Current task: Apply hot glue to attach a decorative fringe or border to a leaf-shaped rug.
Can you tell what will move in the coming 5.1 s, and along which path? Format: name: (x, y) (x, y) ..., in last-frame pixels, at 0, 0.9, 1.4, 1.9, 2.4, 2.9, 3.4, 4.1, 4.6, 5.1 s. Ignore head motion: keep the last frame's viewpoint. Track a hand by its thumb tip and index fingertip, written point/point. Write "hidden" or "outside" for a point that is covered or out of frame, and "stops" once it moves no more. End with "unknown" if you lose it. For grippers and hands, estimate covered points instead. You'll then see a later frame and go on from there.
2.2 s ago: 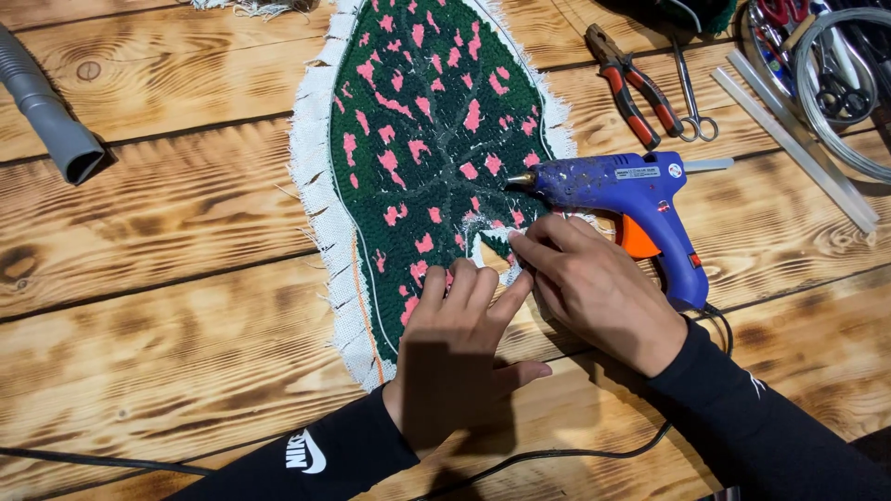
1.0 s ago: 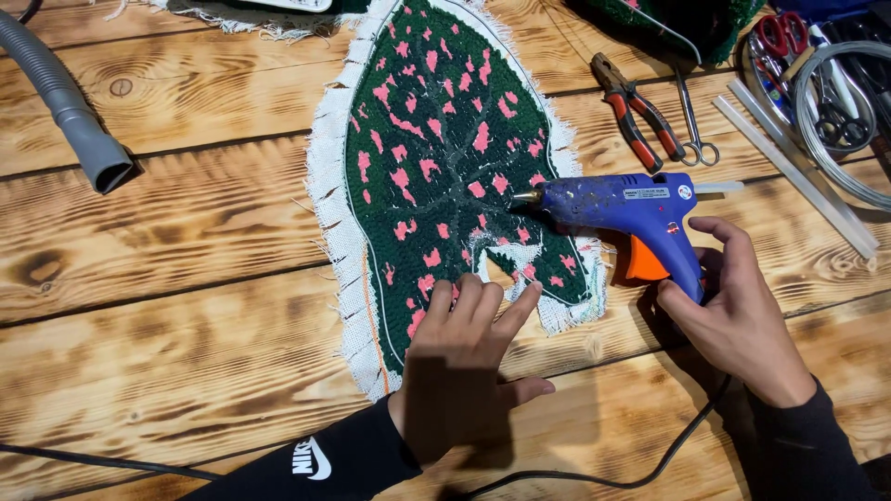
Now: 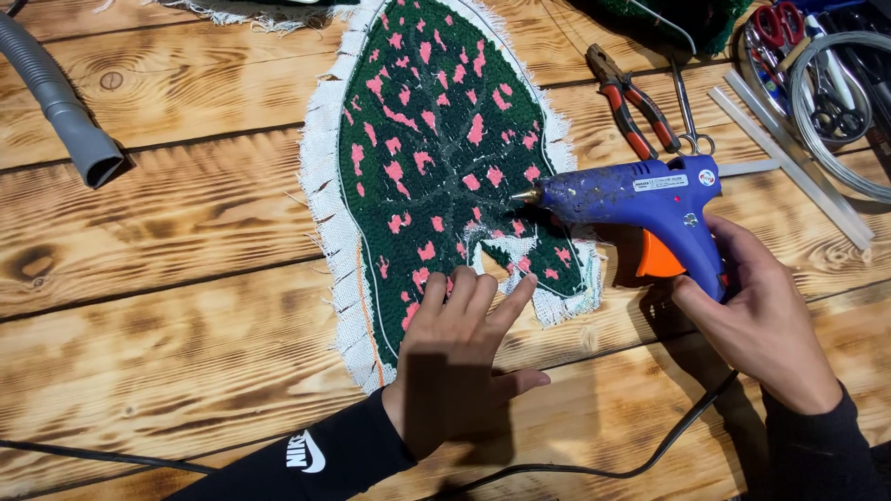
blue hot glue gun: (651, 199) (654, 192) (650, 194) (663, 199) (672, 184) (679, 199) (669, 202) (662, 197) (665, 197) (672, 200)
left hand: (548, 385)/(522, 271) (547, 386)/(524, 271) (547, 384)/(522, 271) (547, 383)/(522, 273) (549, 380)/(522, 273) (550, 382)/(524, 275) (546, 378)/(514, 268) (485, 227)/(460, 206) (492, 195)/(479, 190) (508, 160)/(484, 157)
right hand: (677, 283)/(701, 221) (676, 272)/(717, 201) (681, 279)/(703, 217) (696, 285)/(675, 234) (698, 275)/(676, 236) (680, 292)/(673, 249) (668, 293)/(663, 243) (663, 290)/(658, 242) (664, 290)/(661, 249) (671, 291)/(667, 249)

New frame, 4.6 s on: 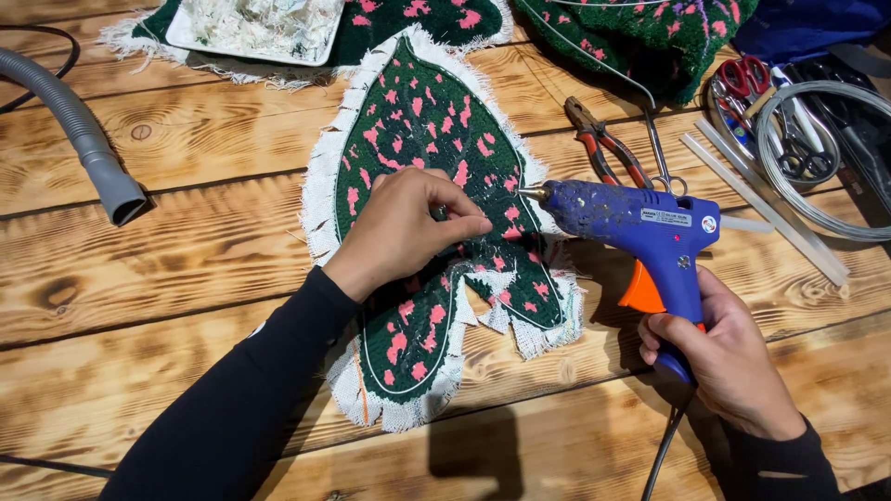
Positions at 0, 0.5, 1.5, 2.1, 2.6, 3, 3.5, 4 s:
blue hot glue gun: (650, 230) (656, 232) (629, 244) (654, 231) (678, 229) (672, 243) (659, 247) (654, 258)
left hand: (483, 229)/(472, 224) (494, 198)/(474, 196) (539, 175)/(502, 161) (474, 247)/(474, 223) (457, 210)/(451, 216) (452, 245)/(447, 243) (496, 337)/(478, 292) (493, 339)/(468, 289)
right hand: (653, 318)/(649, 279) (659, 319)/(655, 279) (646, 331)/(638, 289) (669, 323)/(657, 279) (692, 330)/(678, 281) (689, 338)/(679, 288) (675, 341)/(666, 286) (675, 348)/(662, 293)

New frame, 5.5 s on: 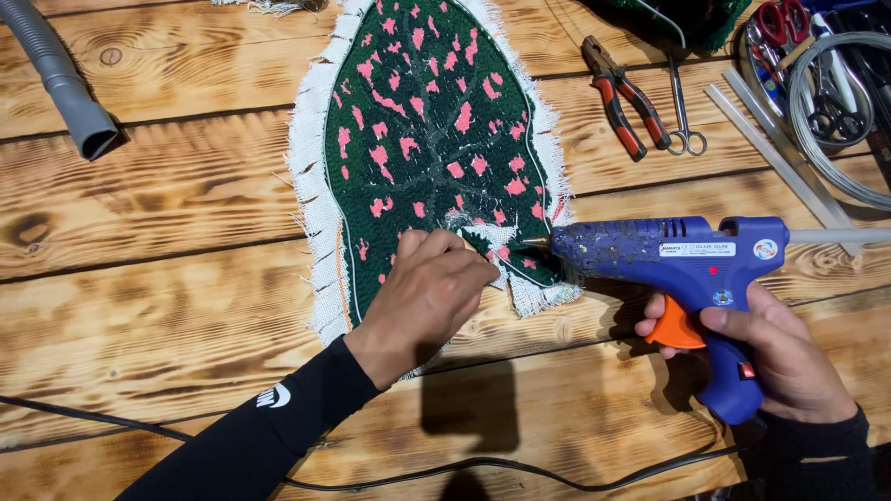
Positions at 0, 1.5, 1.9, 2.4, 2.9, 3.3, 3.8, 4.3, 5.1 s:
blue hot glue gun: (689, 262) (671, 265) (673, 267) (673, 272) (676, 275) (677, 276) (681, 277) (681, 278) (679, 270)
right hand: (703, 319)/(668, 278) (682, 306)/(651, 297) (682, 312)/(659, 297) (670, 318)/(653, 304) (676, 322)/(661, 305) (678, 322)/(666, 306) (682, 322)/(670, 304) (682, 324)/(670, 306) (678, 318)/(657, 286)

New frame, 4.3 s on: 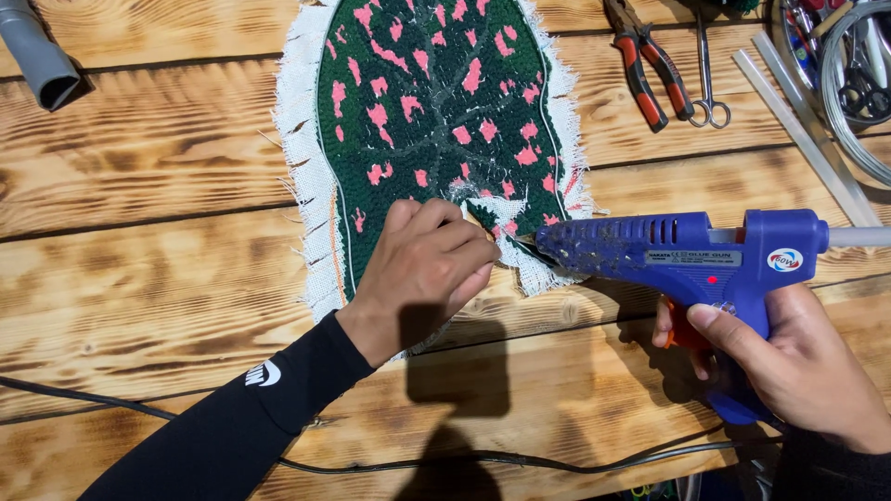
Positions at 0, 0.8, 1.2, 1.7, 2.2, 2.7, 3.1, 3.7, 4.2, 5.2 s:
blue hot glue gun: (699, 262) (695, 253) (690, 252) (692, 258) (693, 260) (708, 261) (711, 261) (693, 255) (700, 297) (700, 297)
left hand: (488, 273)/(491, 260) (485, 275)/(490, 262) (486, 276)/(491, 262) (483, 276)/(488, 262) (482, 274)/(487, 262) (484, 268)/(491, 259) (486, 266)/(496, 255) (518, 227)/(514, 221) (521, 219)/(518, 217) (515, 187)/(513, 162)
right hand: (696, 309)/(684, 290) (693, 303)/(672, 269) (693, 302)/(670, 271) (699, 306)/(673, 285) (702, 308)/(676, 285) (710, 308)/(683, 281) (723, 298)/(688, 283) (703, 290)/(694, 282) (701, 268)/(729, 227) (552, 267)/(552, 229)

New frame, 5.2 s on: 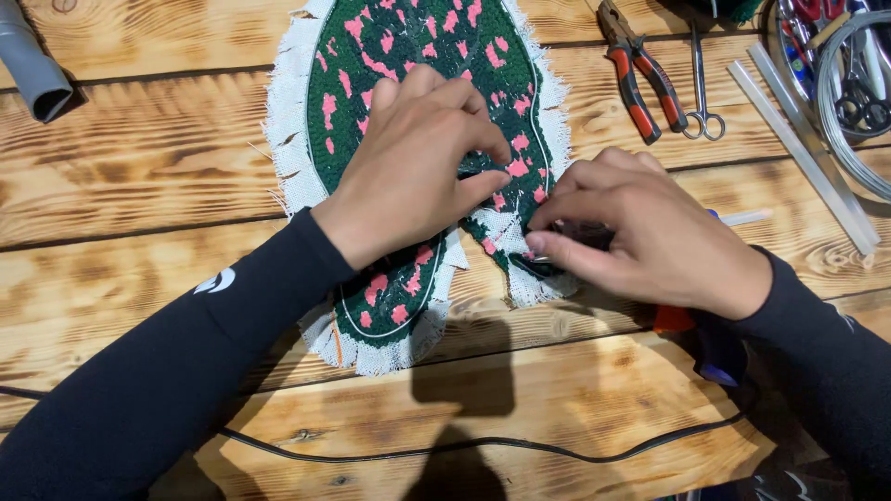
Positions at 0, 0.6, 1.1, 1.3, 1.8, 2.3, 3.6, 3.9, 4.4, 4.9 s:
blue hot glue gun: (696, 323) (696, 323) (696, 323) (696, 323) (696, 323) (696, 323) (664, 227) (666, 213) (683, 197) (672, 191)
green leaf-shaped rug with pink spots and white fringe: (415, 132) (415, 132) (415, 132) (415, 132) (415, 132) (415, 132) (415, 132) (423, 125) (386, 134) (330, 162)
left hand: (501, 190)/(498, 166) (472, 261)/(467, 245) (475, 275)/(467, 259) (477, 278)/(474, 260) (479, 276)/(479, 251) (485, 280)/(486, 253) (361, 114)/(333, 102) (307, 27)/(281, 30) (255, 66)/(246, 90) (435, 220)/(424, 203)
right hand: (537, 266)/(538, 229) (507, 239)/(538, 211) (506, 235)/(541, 204) (505, 240)/(551, 207) (510, 238)/(550, 200) (586, 199)/(562, 206) (695, 305)/(722, 233) (686, 296)/(685, 236) (704, 236)/(671, 214) (693, 240)/(656, 213)

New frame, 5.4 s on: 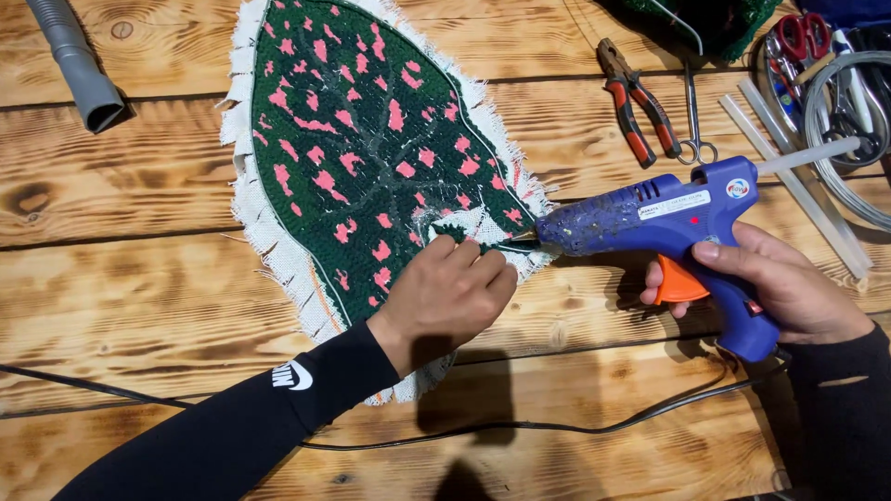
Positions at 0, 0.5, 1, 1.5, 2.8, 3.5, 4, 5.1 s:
blue hot glue gun: (672, 223) (669, 224) (667, 224) (676, 224) (690, 230) (688, 228) stops
left hand: (494, 284)/(488, 286) (490, 292)/(506, 280) (492, 293)/(505, 285) (496, 277)/(484, 255) (479, 273)/(485, 238) (477, 273)/(485, 225) (479, 277)/(495, 222) (486, 271)/(489, 233)
right hand: (699, 251)/(664, 242) (697, 250)/(662, 250) (693, 251)/(661, 249) (703, 247)/(668, 251) (718, 259)/(683, 264) (714, 255)/(678, 262) (713, 258)/(680, 268) (711, 253)/(681, 250)

